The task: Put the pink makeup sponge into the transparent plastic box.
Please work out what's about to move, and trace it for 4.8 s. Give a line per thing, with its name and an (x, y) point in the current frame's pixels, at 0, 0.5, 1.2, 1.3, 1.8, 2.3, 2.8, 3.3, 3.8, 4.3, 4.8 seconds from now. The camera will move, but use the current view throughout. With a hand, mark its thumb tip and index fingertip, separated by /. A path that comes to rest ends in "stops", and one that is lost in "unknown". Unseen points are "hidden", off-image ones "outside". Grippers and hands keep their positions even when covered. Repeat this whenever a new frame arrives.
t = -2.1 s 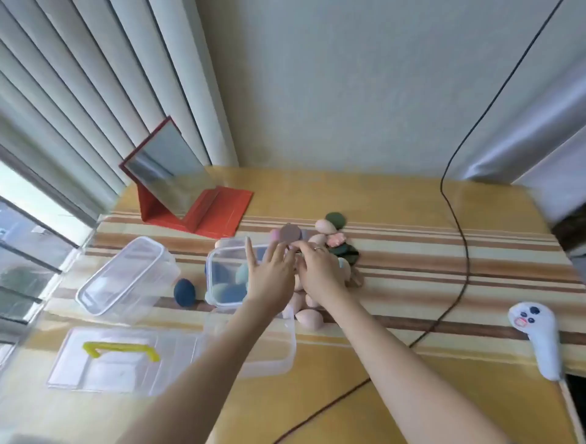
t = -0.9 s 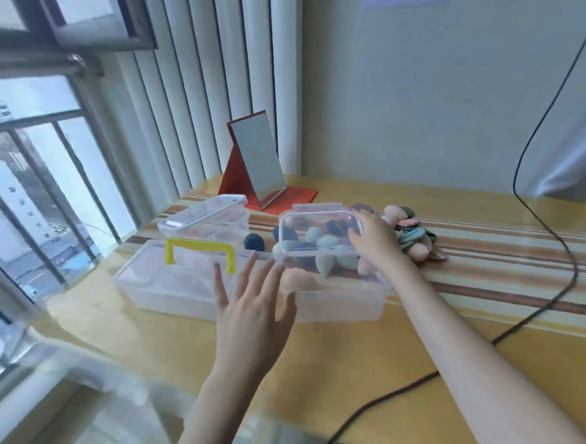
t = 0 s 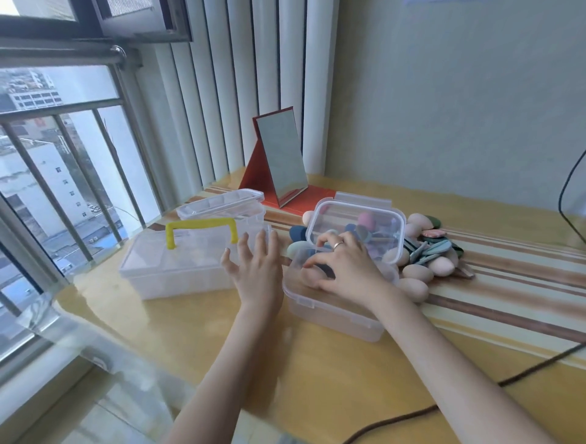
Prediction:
clear plastic box with hinged lid: (346, 279) (346, 279) (340, 276) (327, 274) (322, 278) (324, 264) stops
pale pink egg-shaped sponge: (311, 277) (314, 278) (330, 285) (332, 285) (339, 253) (345, 257) (358, 240) (350, 250) (341, 254) (331, 242) (275, 257)
pale pink egg-shaped sponge: hidden hidden hidden (390, 271) (390, 271) (390, 271) (388, 264) (365, 244) (355, 253) (339, 237) (282, 246)
pale pink egg-shaped sponge: hidden hidden (400, 257) (400, 257) (400, 257) hidden hidden hidden (394, 259) (377, 222) (303, 283)
left hand: (263, 263)/(267, 244) (282, 246)/(275, 227) (304, 278)/(296, 303) (300, 279)/(292, 309) (329, 279)/(316, 247) (341, 262)/(347, 257) (360, 244)/(356, 229) (371, 240)/(365, 236) (358, 243)/(351, 243) (340, 228)/(331, 224) (290, 243)/(277, 237)
right hand: (312, 275)/(302, 262) (311, 278)/(301, 264) (310, 283)/(311, 267) (320, 300)/(305, 275) (332, 263)/(322, 232) (371, 240)/(362, 235) (375, 274)/(374, 261) (360, 238)/(354, 240) (394, 255)/(383, 252) (378, 215)/(380, 203) (305, 275)/(293, 267)

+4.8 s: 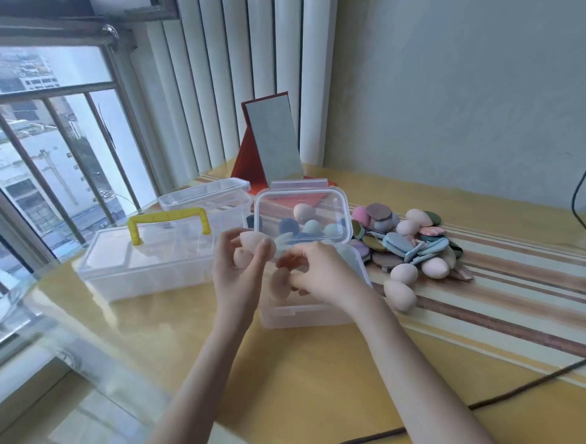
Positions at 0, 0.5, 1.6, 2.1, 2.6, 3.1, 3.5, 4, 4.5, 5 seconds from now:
pale pink egg-shaped sponge: (243, 257) (245, 256) hidden (261, 265) (261, 264) (287, 280) (275, 300) hidden hidden hidden
pale pink egg-shaped sponge: (257, 244) (258, 243) (280, 252) (280, 280) (270, 286) hidden hidden hidden (276, 286) hidden
pale pink egg-shaped sponge: (280, 284) hidden hidden hidden hidden (268, 271) (269, 270) stops
left hand: (269, 240)/(255, 233) (270, 241)/(256, 233) (284, 258)/(271, 227) (285, 270)/(276, 245) (273, 281)/(271, 246) (281, 285)/(279, 259) (281, 279)/(283, 267) (259, 267)/(281, 252) (251, 271)/(270, 251) (284, 271)/(287, 269)
right hand: (286, 274)/(275, 265) (273, 269)/(274, 254) (274, 272)/(278, 253) (284, 296)/(285, 278) (272, 254)/(267, 246) (283, 275)/(281, 266) (279, 303)/(272, 289) (270, 297)/(271, 284) (283, 278)/(276, 274) (287, 267)/(259, 245)

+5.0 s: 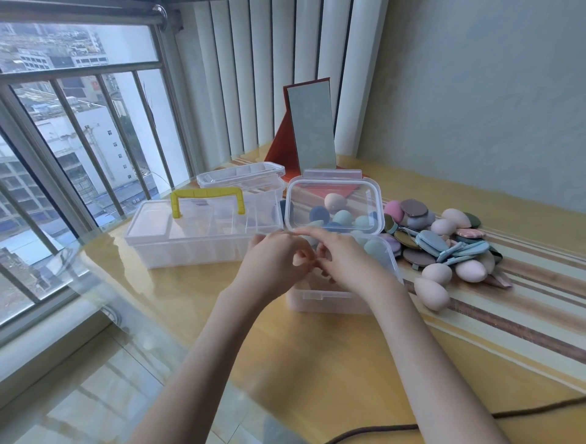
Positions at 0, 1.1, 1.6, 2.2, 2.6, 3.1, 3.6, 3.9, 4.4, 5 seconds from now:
pale pink egg-shaped sponge: (431, 294) (431, 294) (431, 294) (431, 294) (431, 294) (431, 294) (431, 294) (435, 296) (424, 267) (382, 255)
pale pink egg-shaped sponge: (437, 274) (437, 274) (437, 274) (437, 274) (437, 274) (437, 274) hidden hidden hidden (436, 255)
left hand: (313, 257)/(316, 256) (304, 267)/(306, 263) (299, 242)/(298, 236) (282, 247)/(300, 240) (281, 247)/(299, 239) (278, 239)/(296, 223) (347, 252)/(361, 242) (373, 267)/(400, 270) (432, 295)/(430, 249) (392, 252)/(400, 239)
right hand: (317, 254)/(291, 229) (308, 252)/(301, 252) (310, 256)/(300, 246) (310, 278)/(300, 269) (312, 273)/(310, 265) (328, 260)/(320, 260) (389, 242)/(383, 240) (423, 280)/(423, 277) (416, 249)/(434, 257) (431, 267)/(442, 259)

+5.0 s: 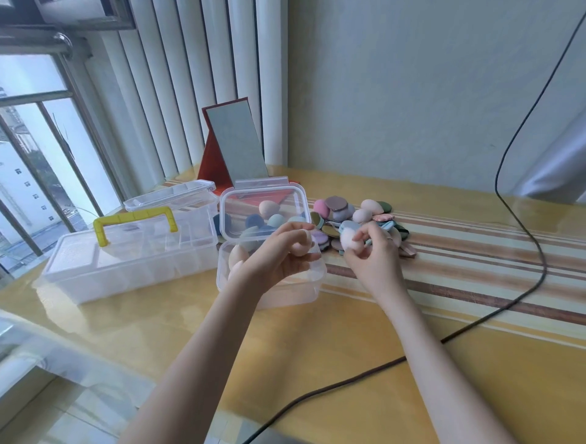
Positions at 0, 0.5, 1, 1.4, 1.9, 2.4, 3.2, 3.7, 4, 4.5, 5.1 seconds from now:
pale pink egg-shaped sponge: (300, 244) hidden hidden hidden hidden hidden hidden hidden hidden (253, 271) (251, 290)
pale pink egg-shaped sponge: (352, 238) (311, 245) (287, 221) (230, 218) (249, 225) (255, 235) (252, 270) hidden hidden hidden (250, 257)
pale pink egg-shaped sponge: hidden (383, 246) (339, 225) (267, 264) hidden hidden hidden hidden hidden hidden hidden
left hand: (312, 241)/(319, 229) (320, 241)/(313, 240) (294, 218)/(288, 218) (235, 210)/(233, 213) (255, 220)/(251, 224) (260, 235)/(252, 226) (247, 229)/(247, 230) (257, 261)/(248, 229) (259, 263)/(246, 227) (260, 258)/(248, 228) (255, 253)/(248, 236)
right hand: (350, 249)/(356, 241) (377, 255)/(389, 240) (336, 225)/(343, 217) (269, 259)/(264, 254) (259, 256)/(257, 252) (260, 239)/(245, 222) (255, 273)/(255, 257) (252, 249)/(246, 237) (233, 238)/(237, 237) (260, 286)/(251, 265) (253, 286)/(249, 276)

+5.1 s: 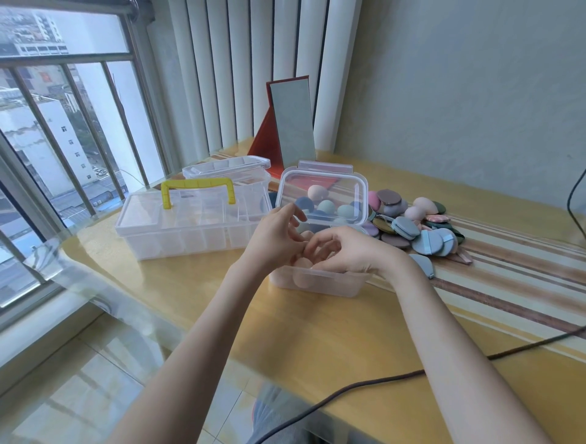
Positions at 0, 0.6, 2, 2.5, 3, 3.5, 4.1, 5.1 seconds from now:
left hand: (310, 236)/(305, 218) (311, 243)/(313, 226) (313, 244)/(308, 234) (304, 251)/(304, 240) (308, 239)/(307, 228) (312, 250)/(314, 232) (311, 243)/(310, 231) (315, 249)/(311, 225)
right hand: (308, 269)/(305, 258) (318, 236)/(319, 238) (306, 249)/(312, 232) (316, 240)/(297, 230) (321, 242)/(311, 235) (328, 247)/(313, 255) (324, 262)/(304, 264) (332, 237)/(312, 232)

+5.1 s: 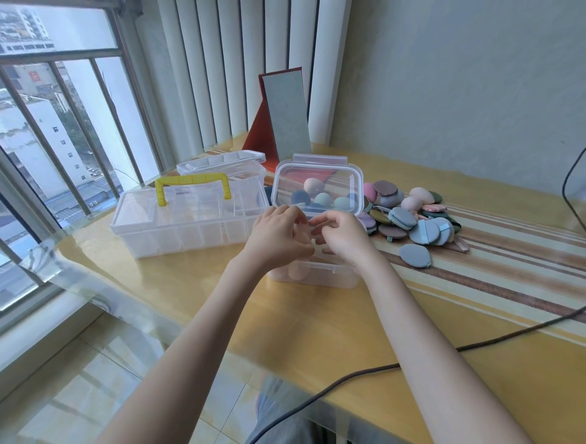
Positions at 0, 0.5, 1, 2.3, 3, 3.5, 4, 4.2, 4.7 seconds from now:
pale pink egg-shaped sponge: (411, 204) (411, 204) (411, 204) (414, 204) (395, 208) (402, 201) (429, 208) (427, 210) (417, 209)
left hand: (312, 241)/(308, 218) (312, 232)/(304, 217) (287, 216)/(303, 198) (397, 218)/(402, 205) (405, 208)/(397, 201) (413, 203)/(399, 193) (443, 206)/(426, 190) (435, 212)/(425, 203) (429, 209)/(413, 199)
right hand: (329, 229)/(309, 225) (330, 226)/(310, 220) (347, 218)/(325, 213) (418, 204)/(415, 199) (416, 201)/(410, 184) (436, 192)/(425, 188) (415, 193)/(419, 193) (416, 194)/(415, 198) (424, 231)/(420, 224)

